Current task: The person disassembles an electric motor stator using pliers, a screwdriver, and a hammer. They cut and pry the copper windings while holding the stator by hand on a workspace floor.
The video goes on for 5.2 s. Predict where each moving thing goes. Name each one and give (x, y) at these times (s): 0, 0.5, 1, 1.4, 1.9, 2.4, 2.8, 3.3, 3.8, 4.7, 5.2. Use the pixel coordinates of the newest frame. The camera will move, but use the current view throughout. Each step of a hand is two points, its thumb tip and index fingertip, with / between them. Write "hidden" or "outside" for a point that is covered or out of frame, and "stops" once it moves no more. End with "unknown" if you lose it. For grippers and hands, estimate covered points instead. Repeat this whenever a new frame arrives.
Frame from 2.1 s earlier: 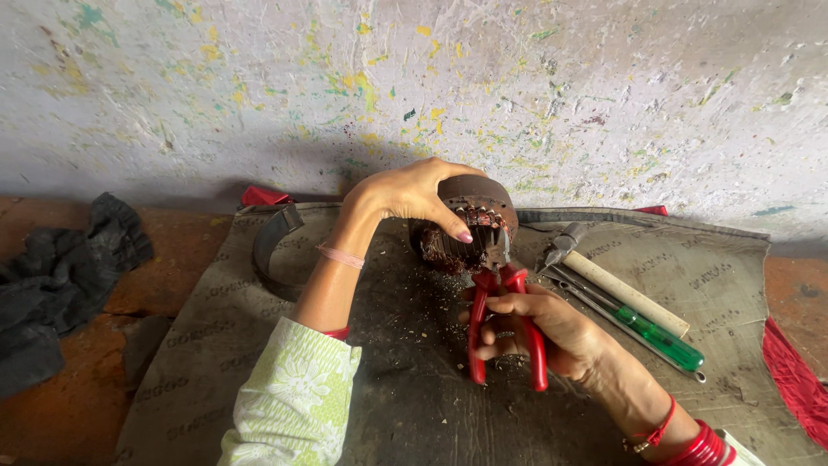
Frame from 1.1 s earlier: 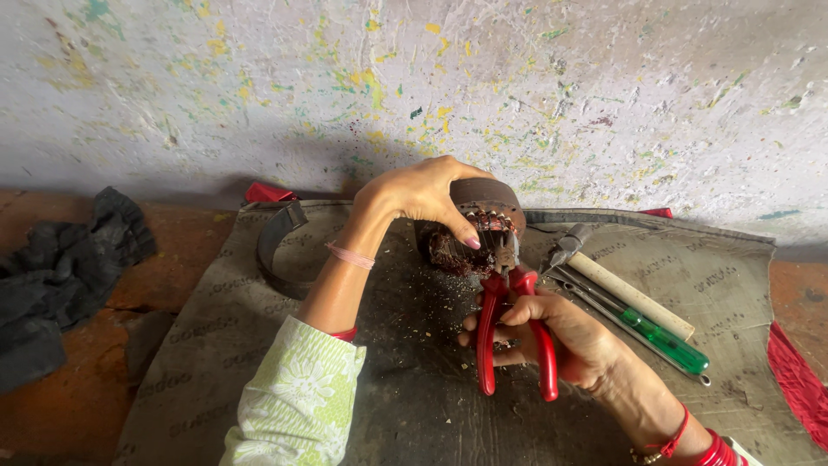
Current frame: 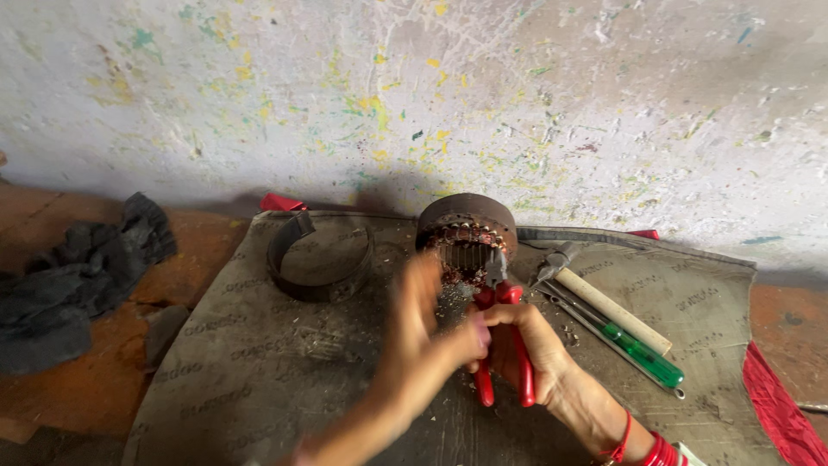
red-handled cutting pliers: (501, 316) (500, 316) (494, 315) (503, 315) (501, 310) (501, 319) (494, 322) (492, 325) (512, 337) (539, 314) (518, 317)
motor stator with copper windings: (466, 238) (466, 238) (466, 238) (466, 238) (466, 238) (466, 238) (466, 238) (466, 238) (466, 238) (483, 241) (469, 241)
left hand: (480, 327)/(439, 263) (541, 410)/(493, 338) (521, 395)/(476, 344) (553, 396)/(490, 329) (545, 385)/(499, 338) (541, 394)/(517, 395) (535, 402)/(502, 413) (530, 408)/(502, 412) (557, 451)/(540, 446) (537, 223)/(493, 224) (508, 212)/(494, 211)
right hand: (478, 312)/(477, 311) (479, 306)/(477, 305) (483, 345)/(459, 327) (504, 345)/(461, 311) (505, 337)/(462, 316) (491, 328)/(470, 315) (466, 315)/(474, 315) (454, 320)/(475, 320) (493, 333)/(484, 327) (523, 306)/(508, 322) (504, 315)/(486, 323)

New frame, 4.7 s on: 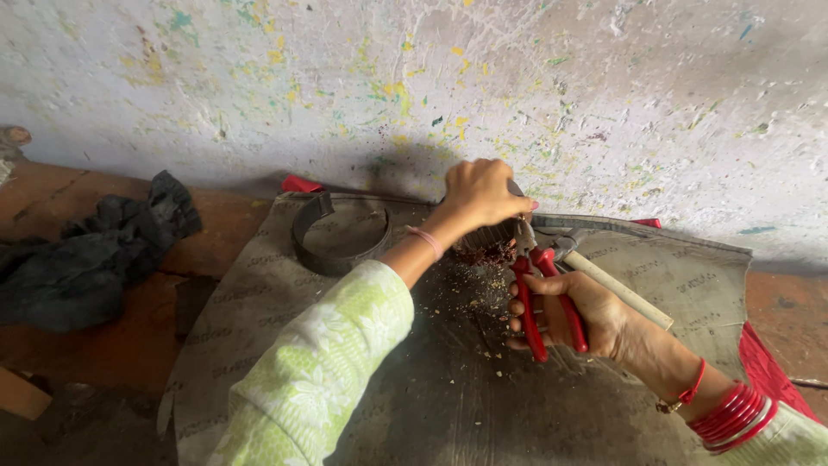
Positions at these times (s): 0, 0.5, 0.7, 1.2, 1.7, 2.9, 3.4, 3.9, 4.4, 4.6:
red-handled cutting pliers: (541, 282) (521, 286) (518, 289) (517, 294) (515, 290) (549, 234) (542, 222) (555, 234) (521, 280) (516, 280)
motor stator with copper windings: (488, 220) (476, 218) (473, 223) (472, 226) (468, 226) (466, 216) (469, 214) stops
left hand: (537, 203)/(497, 205) (512, 191)/(498, 192) (506, 200)/(496, 197) (508, 200)/(497, 200) (497, 189)/(483, 199) (485, 173)/(471, 196) (488, 171)/(478, 187) (494, 177)/(480, 190) (496, 177)/(484, 189) (500, 182)/(486, 190)
right hand: (526, 275)/(512, 291) (509, 283)/(492, 292) (508, 279)/(492, 287) (496, 310)/(491, 299) (500, 311)/(501, 304) (538, 253)/(542, 222) (536, 240)/(540, 198) (547, 240)/(545, 217) (512, 271)/(493, 276) (506, 272)/(485, 279)

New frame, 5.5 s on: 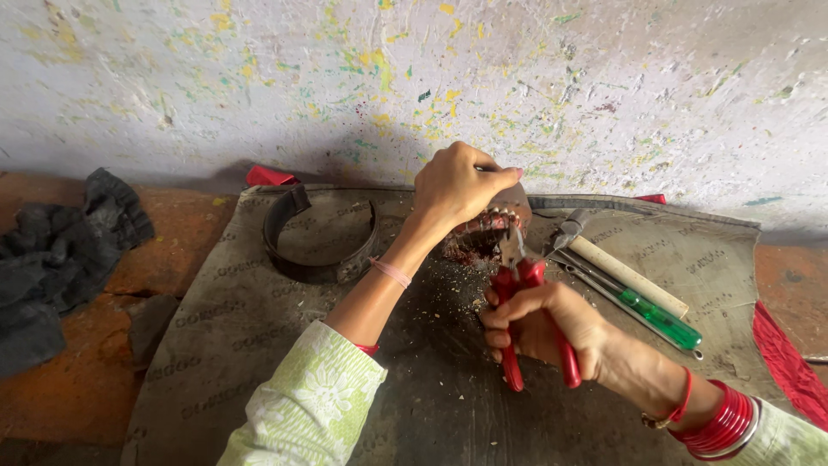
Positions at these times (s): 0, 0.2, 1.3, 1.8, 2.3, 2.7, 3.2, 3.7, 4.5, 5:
red-handled cutting pliers: (525, 298) (530, 292) (594, 235) (628, 183) (616, 194) (564, 207) (564, 203) (556, 208) stops
left hand: (520, 176)/(501, 184) (517, 174)/(497, 186) (510, 173)/(492, 187) (500, 165)/(487, 186) (495, 167)/(478, 194) (493, 158)/(477, 191) (496, 153)/(482, 182) (491, 155)/(480, 180) (492, 153)/(474, 185) (493, 153)/(482, 177)
right hand: (501, 313)/(494, 299) (506, 315)/(509, 298) (577, 239)/(590, 223) (586, 197)/(582, 192) (570, 192)/(567, 191) (568, 196)/(566, 194) (570, 190)/(569, 187) (580, 199)/(568, 189) (570, 195)/(555, 185) (582, 196)/(561, 188)

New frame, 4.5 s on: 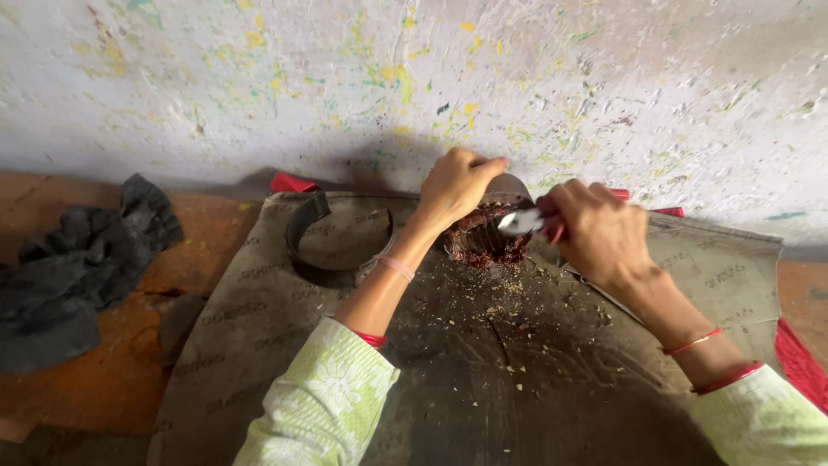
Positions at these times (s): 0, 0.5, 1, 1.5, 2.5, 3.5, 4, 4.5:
red-handled cutting pliers: (564, 217) (568, 213) (603, 249) (534, 296) (532, 302) (545, 302) (607, 265) (614, 262)
left hand: (508, 162)/(489, 194) (508, 162)/(498, 186) (512, 165)/(499, 189) (513, 168)/(502, 184) (512, 173)/(499, 195) (515, 172)/(507, 178) (533, 184)/(532, 179) (525, 234)/(540, 204)
right hand: (584, 204)/(569, 195) (597, 206)/(576, 198) (582, 246)/(571, 250) (527, 303)/(494, 297) (519, 308)/(501, 309) (549, 313)/(530, 308) (620, 265)/(584, 248) (632, 253)/(593, 244)

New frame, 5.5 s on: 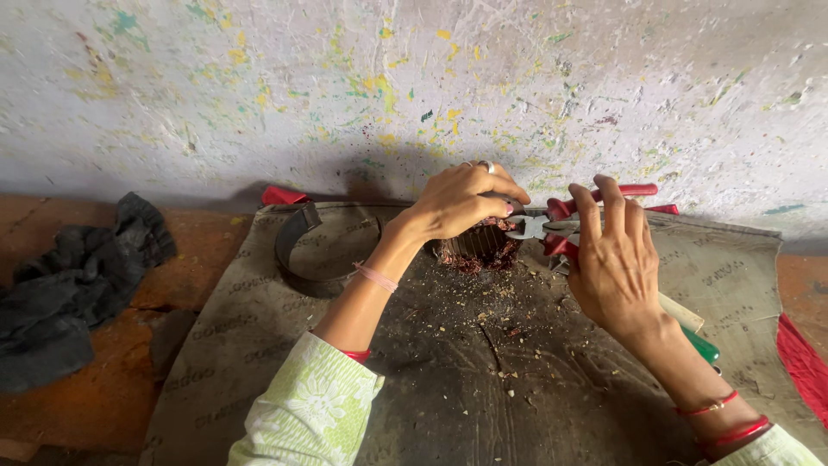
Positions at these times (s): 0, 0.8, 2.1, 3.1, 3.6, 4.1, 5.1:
red-handled cutting pliers: (578, 225) (585, 193) (585, 213) (610, 203) (595, 211) (589, 227) (578, 226)
left hand: (507, 213)/(523, 205) (498, 197)/(517, 192) (503, 159)/(508, 148) (499, 160)/(506, 155) (511, 164)/(507, 168) (500, 237)/(521, 195) (505, 230)/(520, 192)
right hand: (576, 250)/(582, 184) (581, 181)/(603, 161) (600, 211)/(592, 198) (585, 211)/(578, 195) (581, 219)/(582, 203) (586, 228)/(588, 205) (566, 238)/(559, 226)

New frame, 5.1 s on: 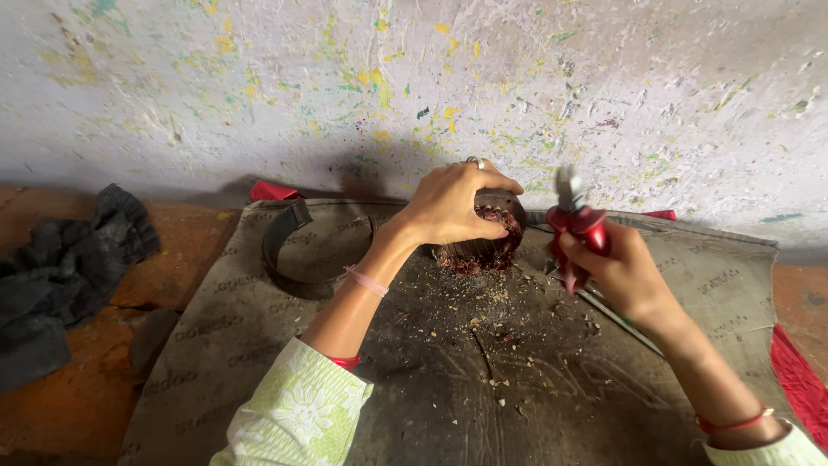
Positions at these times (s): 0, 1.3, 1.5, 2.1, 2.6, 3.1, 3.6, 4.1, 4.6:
red-handled cutting pliers: (577, 230) (508, 290) (508, 290) (517, 294) (533, 289) (537, 270) (527, 307) (512, 302) (511, 298)
left hand: (502, 233)/(518, 194) (506, 194)/(511, 187) (507, 196)/(511, 187) (509, 197)/(511, 188) (507, 196)/(512, 190) (489, 199)/(497, 188) (513, 196)/(513, 186) stops
right hand: (565, 242)/(558, 230) (507, 289)/(486, 283) (507, 288)/(488, 290) (512, 308)/(484, 297) (508, 299)/(520, 310) (529, 283)/(543, 265) (513, 306)/(496, 305) (508, 293)/(476, 303) (502, 291)/(493, 297)

